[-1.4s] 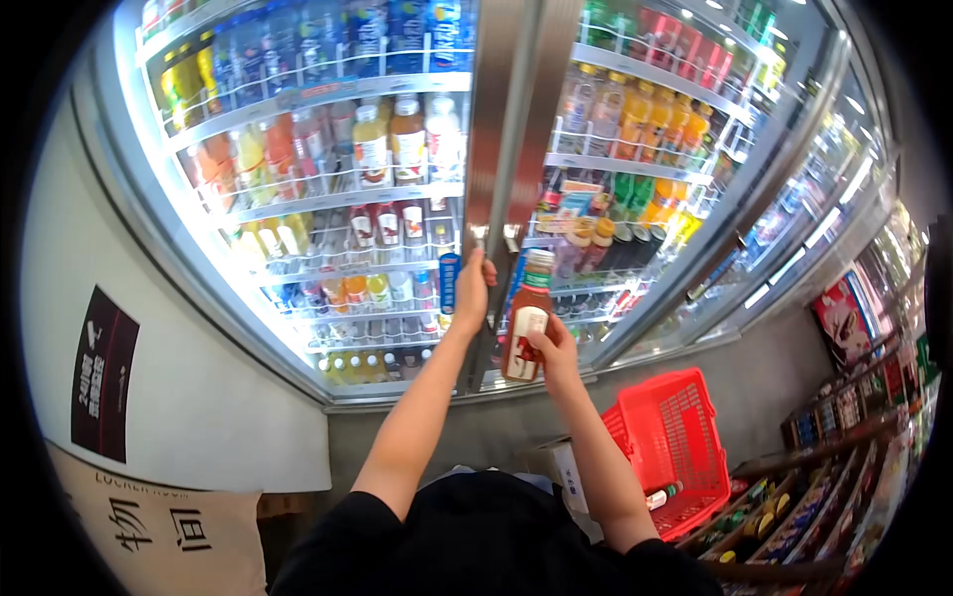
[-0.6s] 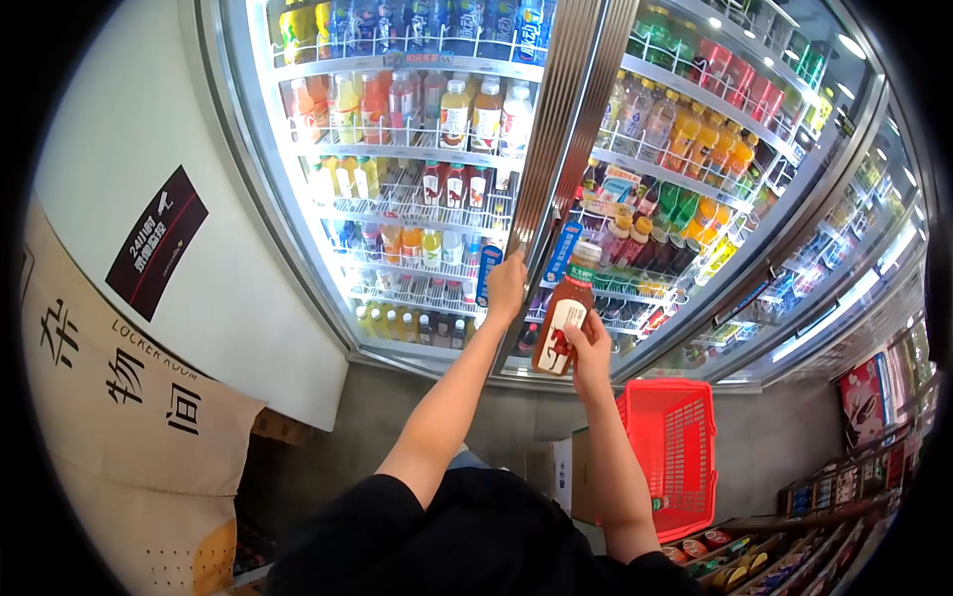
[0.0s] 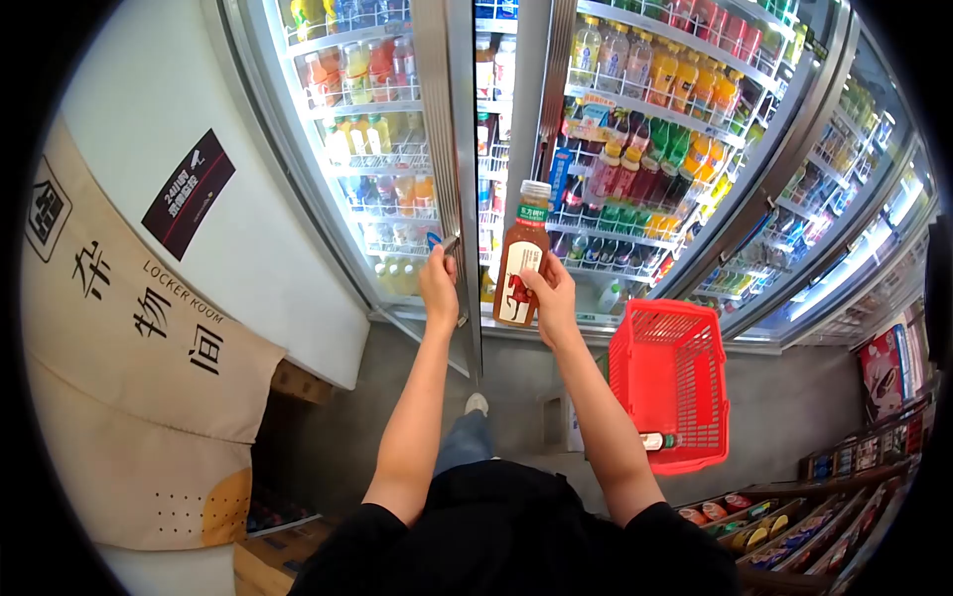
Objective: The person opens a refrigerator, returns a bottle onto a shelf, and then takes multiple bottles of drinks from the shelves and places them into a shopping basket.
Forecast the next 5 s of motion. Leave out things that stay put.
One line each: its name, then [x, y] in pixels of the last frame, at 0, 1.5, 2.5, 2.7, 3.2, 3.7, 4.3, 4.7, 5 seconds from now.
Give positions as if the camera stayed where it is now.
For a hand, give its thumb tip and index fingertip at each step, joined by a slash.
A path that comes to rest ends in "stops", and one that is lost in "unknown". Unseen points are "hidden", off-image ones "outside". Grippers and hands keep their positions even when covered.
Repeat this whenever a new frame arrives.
glass refrigerator door: [380, 156] [246, 208] [275, 228] stops
tea bottle with red horse label: [521, 259] [459, 243] [426, 179] [427, 172] [444, 146] [455, 125] [452, 131] stops
left hand: [438, 248]/[449, 273] [372, 268]/[377, 268] [417, 197]/[414, 181] [419, 183]/[417, 168] [436, 157]/[433, 140] [445, 133]/[442, 121] [436, 140]/[437, 128] [443, 152]/[444, 136] [442, 158]/[441, 139]
right hand: [525, 270]/[532, 247] [462, 256]/[467, 233] [425, 185]/[433, 174] [427, 177]/[437, 167] [443, 156]/[451, 142] [453, 137]/[463, 119] stops

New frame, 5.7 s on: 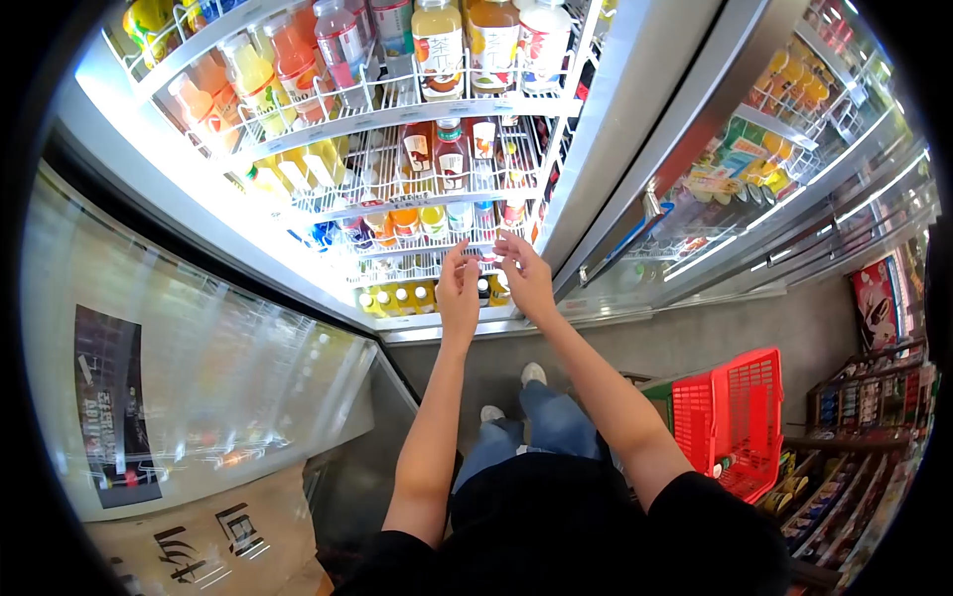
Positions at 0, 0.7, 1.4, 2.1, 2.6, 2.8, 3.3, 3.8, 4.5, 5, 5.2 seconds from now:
tea bottle with orange camel label: [719, 468] [719, 468] [719, 468] [719, 468] [715, 476] [714, 474] [701, 467] [731, 457] [767, 438] [693, 461] [678, 452]
left hand: [473, 262]/[466, 244] [652, 369]/[657, 351] [740, 479]/[747, 470] [776, 472]/[778, 472] [742, 465]/[736, 466] [729, 475]/[722, 477] [704, 481]/[704, 479] [739, 463]/[726, 458] [768, 452]/[760, 433] [695, 484]/[692, 459] [680, 476]/[674, 451]
right hand: [507, 260]/[503, 233] [703, 388]/[711, 366] [752, 519]/[759, 508] [758, 511]/[753, 500] [732, 477]/[724, 471] [731, 474]/[726, 467] [702, 462]/[697, 462] [748, 457]/[738, 451] [775, 456]/[778, 440] [701, 490]/[704, 461] [690, 479]/[692, 449]

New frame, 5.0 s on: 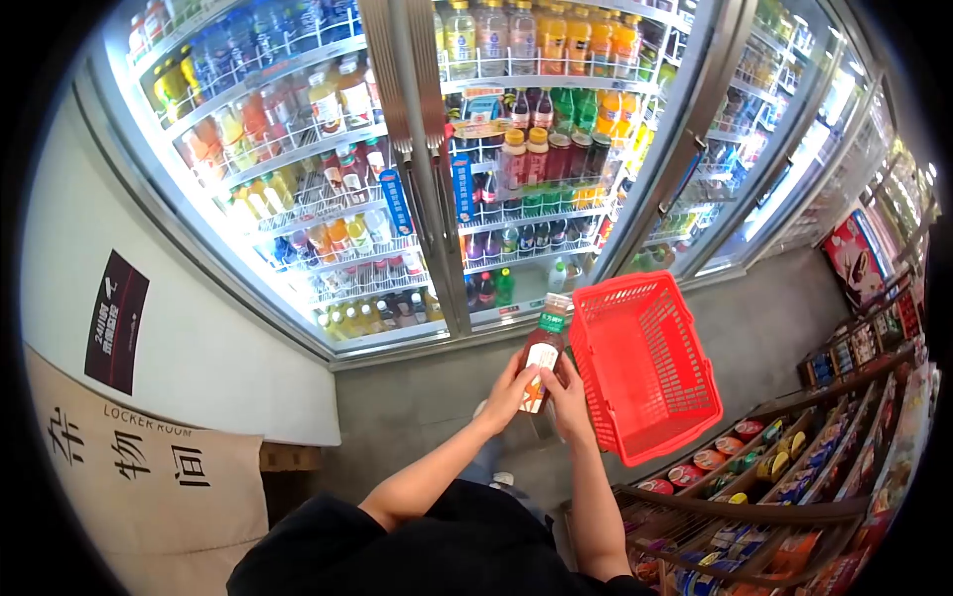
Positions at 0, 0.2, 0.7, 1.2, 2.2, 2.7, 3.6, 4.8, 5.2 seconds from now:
glass refrigerator door: [290, 186] [290, 186] [290, 186] [295, 178] [312, 184] [307, 187] [269, 272] [231, 287] [160, 329]
tea bottle with orange camel label: [542, 355] [523, 346] [479, 290] [459, 220] [450, 224] [460, 253] [432, 336] [414, 330] [417, 339]
left hand: [533, 363]/[533, 347] [513, 356]/[511, 340] [426, 254]/[438, 248] [412, 171]/[416, 171] [406, 156]/[420, 179] [394, 208]/[411, 236] [311, 414]/[315, 420] [328, 326]/[340, 328] [278, 381]/[292, 383]
right hand: [543, 370]/[550, 350] [525, 358]/[531, 337] [481, 294]/[486, 280] [456, 220]/[465, 210] [448, 229]/[453, 216] [461, 247]/[462, 232] [439, 354]/[439, 322] [414, 347]/[421, 313] [419, 354]/[424, 321]

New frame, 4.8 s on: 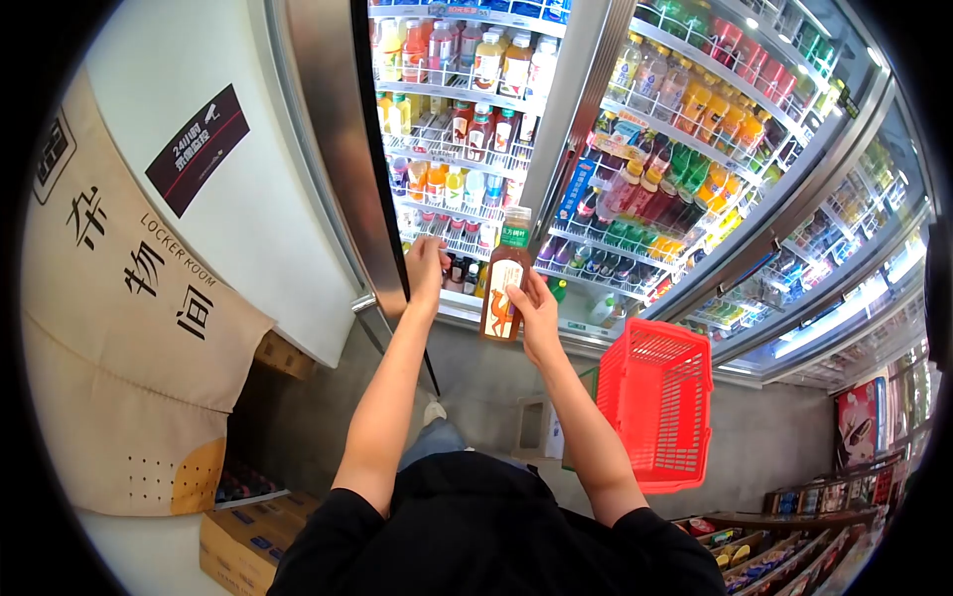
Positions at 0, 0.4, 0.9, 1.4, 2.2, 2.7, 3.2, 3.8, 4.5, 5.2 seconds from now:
glass refrigerator door: [335, 171] [248, 172] [221, 131] stops
tea bottle with orange camel label: [506, 277] [505, 287] [496, 231] [445, 196] [454, 163] [493, 136] [499, 123] [499, 134] [493, 124] [493, 124]
left hand: [435, 238]/[444, 245] [360, 263]/[372, 272] [477, 218]/[483, 218] [432, 204]/[435, 193] [447, 172]/[448, 161] [484, 144]/[481, 133] [490, 129]/[489, 118] [492, 133]/[490, 129] [465, 143]/[465, 139] [423, 57]/[429, 52]
right hand: [511, 287]/[521, 265] [509, 296]/[518, 274] [497, 239]/[509, 227] [444, 204]/[460, 192] [460, 175]/[472, 159] [499, 148]/[507, 132] [506, 135]/[512, 118] [508, 143]/[513, 131] [486, 152]/[504, 137] [465, 55]/[460, 52]

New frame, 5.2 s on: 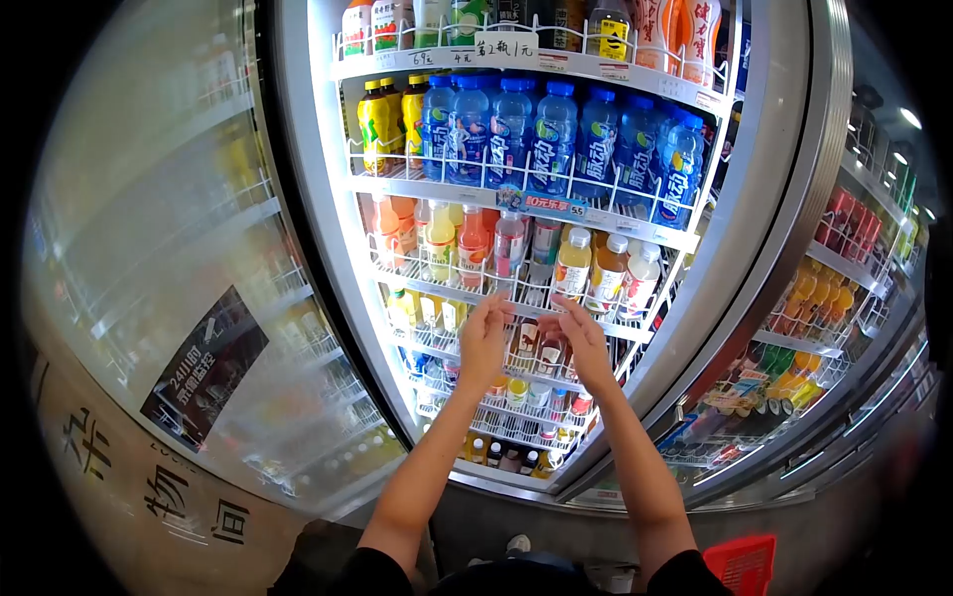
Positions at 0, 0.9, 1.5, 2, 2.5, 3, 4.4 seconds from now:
blue sports drink bottle: [469, 130] [469, 130] [477, 125] [471, 124] [465, 121] [485, 181] [581, 454]
left hand: [499, 309]/[507, 296] [443, 134]/[433, 122] [484, 140]/[451, 124] [474, 146]/[449, 123] [473, 139]/[443, 103] [496, 190]/[480, 171] [566, 465]/[569, 442]
right hand: [564, 316]/[553, 298] [468, 126]/[485, 119] [486, 135]/[491, 115] [465, 138]/[485, 115] [467, 132]/[488, 103] [494, 219]/[515, 166] [578, 488]/[603, 454]

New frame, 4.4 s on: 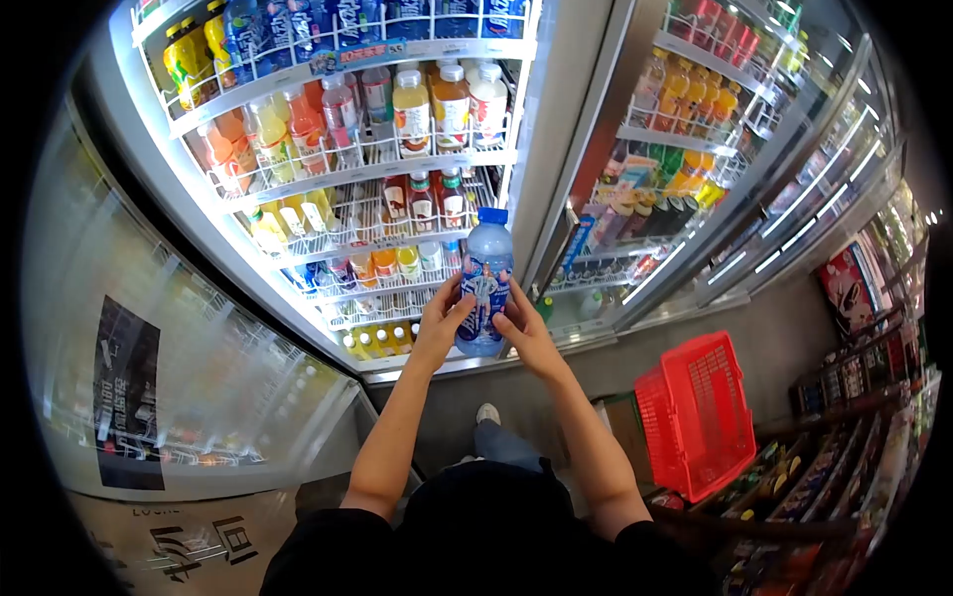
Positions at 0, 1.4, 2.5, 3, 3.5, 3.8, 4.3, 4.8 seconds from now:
glass refrigerator door: [194, 365] [194, 365] [194, 365] [194, 365] [194, 365] [194, 365] [194, 365] [359, 191]
blue sports drink bottle: [484, 285] [699, 392] [688, 388] [666, 385] [678, 379] stops
left hand: [471, 299]/[466, 277] [698, 394]/[697, 378] [696, 387]/[692, 384] [669, 386]/[664, 383] [686, 376]/[682, 374] [700, 362]/[699, 359] [664, 292]/[662, 286] [535, 209]/[559, 240]
right hand: [494, 319]/[506, 276] [709, 410]/[709, 395] [697, 390]/[694, 389] [675, 387]/[675, 389] [685, 394]/[683, 396] [687, 398]/[689, 396] [723, 306]/[709, 298] [623, 255]/[604, 258]

